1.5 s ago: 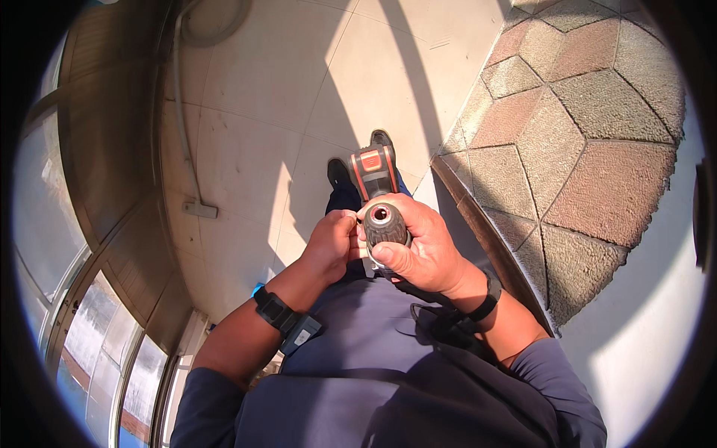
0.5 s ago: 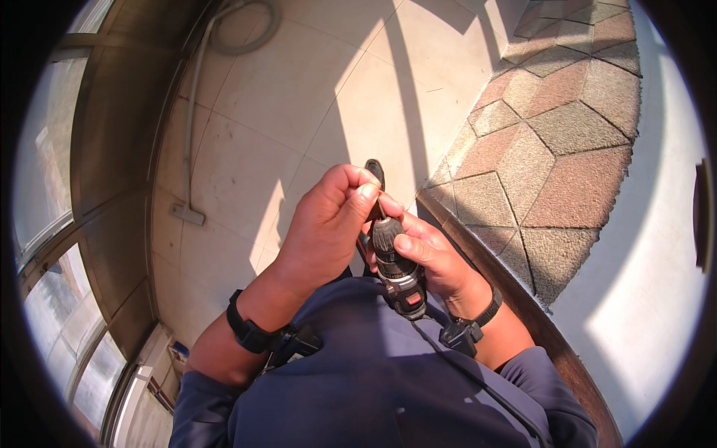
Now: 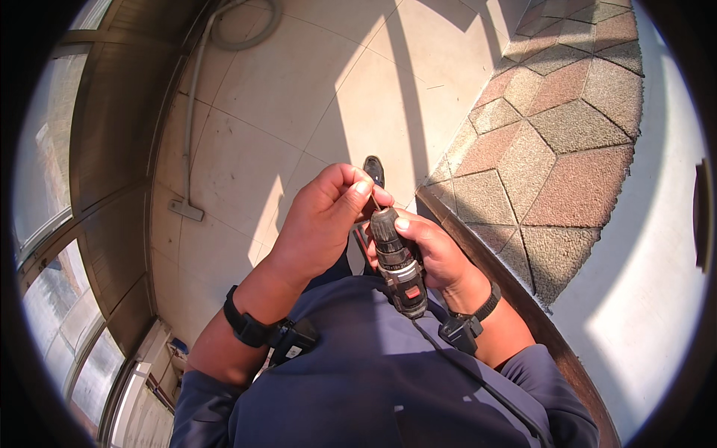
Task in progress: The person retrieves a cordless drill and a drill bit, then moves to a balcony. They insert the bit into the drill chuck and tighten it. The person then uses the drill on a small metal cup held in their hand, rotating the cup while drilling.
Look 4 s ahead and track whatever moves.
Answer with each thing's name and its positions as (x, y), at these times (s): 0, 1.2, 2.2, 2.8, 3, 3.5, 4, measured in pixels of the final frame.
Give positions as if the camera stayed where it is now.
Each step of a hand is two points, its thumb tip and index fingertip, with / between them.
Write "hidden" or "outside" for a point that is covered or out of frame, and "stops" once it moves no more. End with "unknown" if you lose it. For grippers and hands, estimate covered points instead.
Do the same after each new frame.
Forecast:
right hand: (395, 218)/(365, 218) (384, 224)/(363, 224) (378, 221)/(363, 224) stops

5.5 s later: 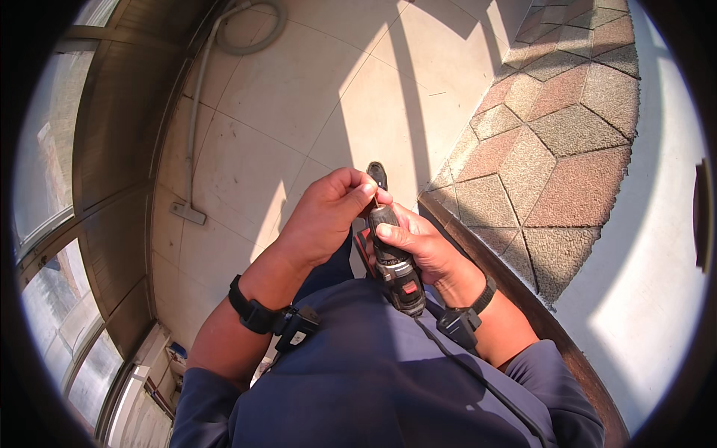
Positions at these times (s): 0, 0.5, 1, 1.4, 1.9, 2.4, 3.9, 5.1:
black and red cordless drill: (395, 263) (393, 262) (391, 263) (389, 262) (388, 259) (384, 257) (375, 247) (373, 250)
thin metal drill bit: (375, 202) (372, 201) (373, 200) (373, 200) (367, 198) (367, 195) (359, 185) (358, 191)
left hand: (369, 182)/(376, 192) (367, 181)/(375, 191) (366, 179)/(375, 190) (365, 179)/(374, 190) (362, 178)/(371, 189) (361, 175)/(371, 186) (353, 166)/(362, 176) (352, 174)/(358, 183)
right hand: (384, 219)/(365, 225) (385, 217)/(367, 218) (380, 219)/(361, 218) (378, 221)/(358, 218) (382, 210)/(360, 214) (376, 211)/(355, 215) (370, 201)/(344, 205) (375, 200)/(346, 216)

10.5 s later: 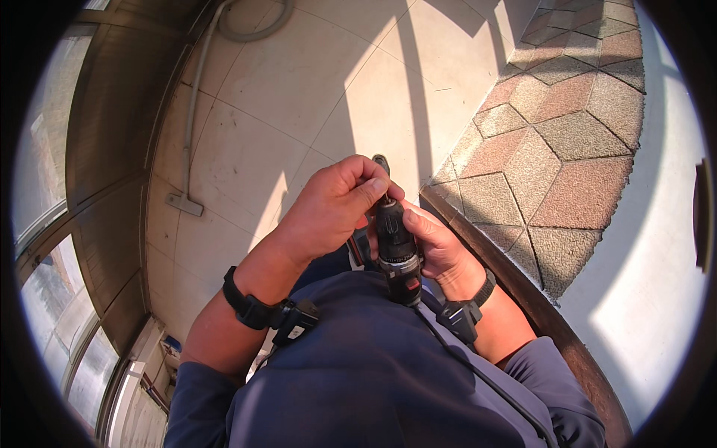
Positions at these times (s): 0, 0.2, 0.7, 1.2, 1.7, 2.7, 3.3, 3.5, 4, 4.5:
black and red cordless drill: (399, 255) (398, 255) (397, 254) (397, 253) (397, 254) (396, 254) (395, 257) (396, 259) (457, 181) (566, 49)
left hand: (382, 179)/(387, 188) (382, 180)/(386, 190) (381, 179)/(385, 188) (380, 178)/(385, 188) (380, 178)/(385, 186) (379, 178)/(386, 188) (389, 212)/(367, 213) (416, 225)/(373, 213) (473, 144)/(419, 136) (582, 17)/(544, 1)
right hand: (406, 211)/(369, 213) (405, 209)/(368, 219) (404, 207)/(368, 217) (401, 213)/(368, 218) (402, 212)/(364, 203) (389, 235)/(360, 187) (371, 242)/(372, 203) (372, 246)/(378, 195) (435, 166)/(435, 164) (540, 28)/(530, 18)

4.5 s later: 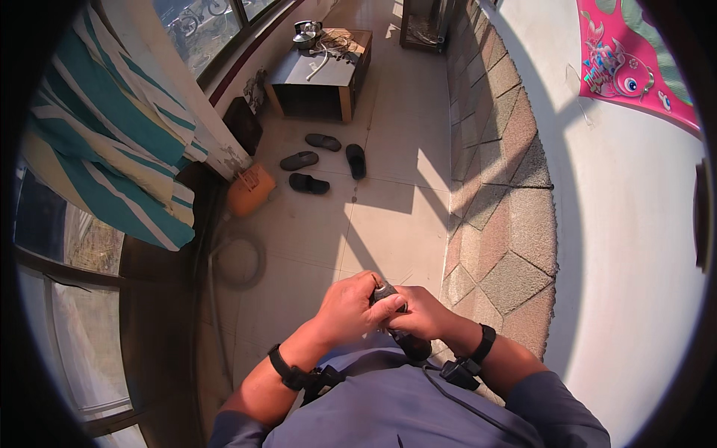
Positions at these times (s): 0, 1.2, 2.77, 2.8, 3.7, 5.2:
black and red cordless drill: (403, 328) hidden outside outside outside outside
left hand: (402, 297)/(377, 295) (433, 56)/(416, 66) outside outside outside outside
right hand: (383, 320)/(378, 307) (417, 68)/(418, 71) outside outside outside outside

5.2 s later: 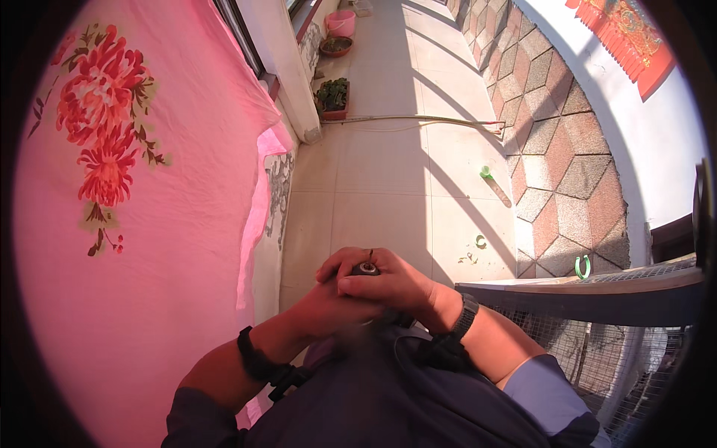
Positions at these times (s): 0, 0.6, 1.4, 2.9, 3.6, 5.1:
black and red cordless drill: (367, 286) (402, 79) (395, 1) outside outside outside
thin metal drill bit: (370, 258) (401, 62) outside outside outside outside
small metal cup: hidden hidden outside outside (310, 2) outside
left hand: (379, 310)/(382, 299) (409, 81)/(409, 85) outside outside outside outside
right hand: (341, 287)/(343, 288) (401, 61)/(383, 75) (404, 14)/(396, 8) outside (312, 5)/(309, 3) outside

